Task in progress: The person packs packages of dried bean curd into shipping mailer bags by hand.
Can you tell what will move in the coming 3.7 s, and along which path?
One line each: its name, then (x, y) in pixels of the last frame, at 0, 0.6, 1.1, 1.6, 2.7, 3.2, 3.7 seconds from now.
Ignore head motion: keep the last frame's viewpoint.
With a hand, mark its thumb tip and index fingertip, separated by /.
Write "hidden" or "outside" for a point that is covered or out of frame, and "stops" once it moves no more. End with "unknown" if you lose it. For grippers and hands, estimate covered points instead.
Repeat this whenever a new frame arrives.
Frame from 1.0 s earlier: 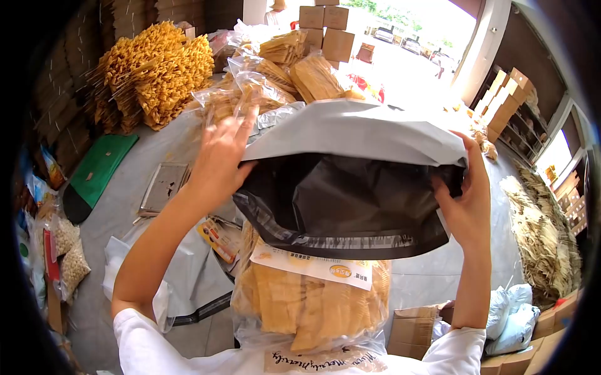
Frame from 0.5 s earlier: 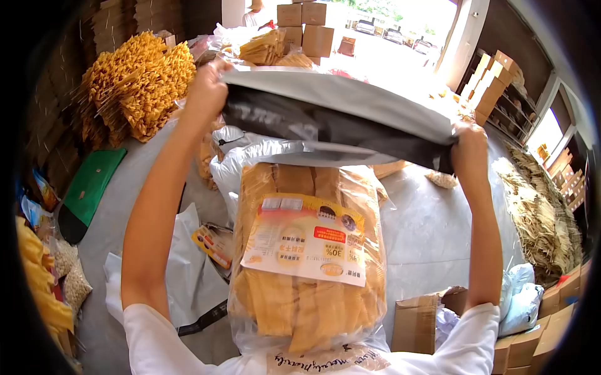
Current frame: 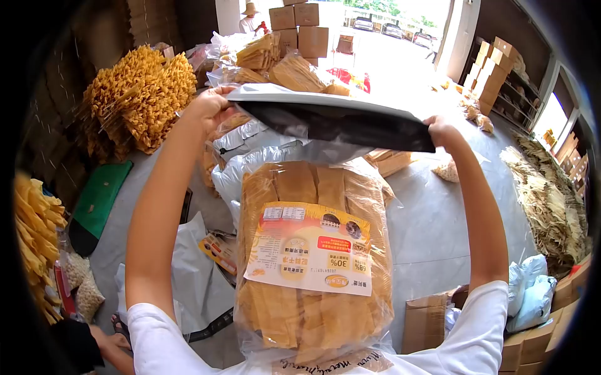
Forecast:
grey plastic mailer bag: (331, 120) (316, 143) (291, 142) (319, 160) (323, 165) (317, 163) (314, 164)
clear labelled package of dried bean curd: (313, 258) (313, 258) (313, 258) (329, 275) (333, 265) stops
left hand: (232, 101)/(235, 88) (234, 156)/(236, 150) (244, 164)/(245, 167) (265, 174)/(264, 172) (271, 205)/(269, 203) (274, 214)/(275, 215) (266, 221)/(269, 222)
right hand: (428, 129)/(421, 126) (403, 165)/(401, 157) (385, 193)/(384, 182) (428, 193)/(424, 190) (402, 212)/(404, 213) (395, 225)/(397, 227) (410, 237)/(407, 236)

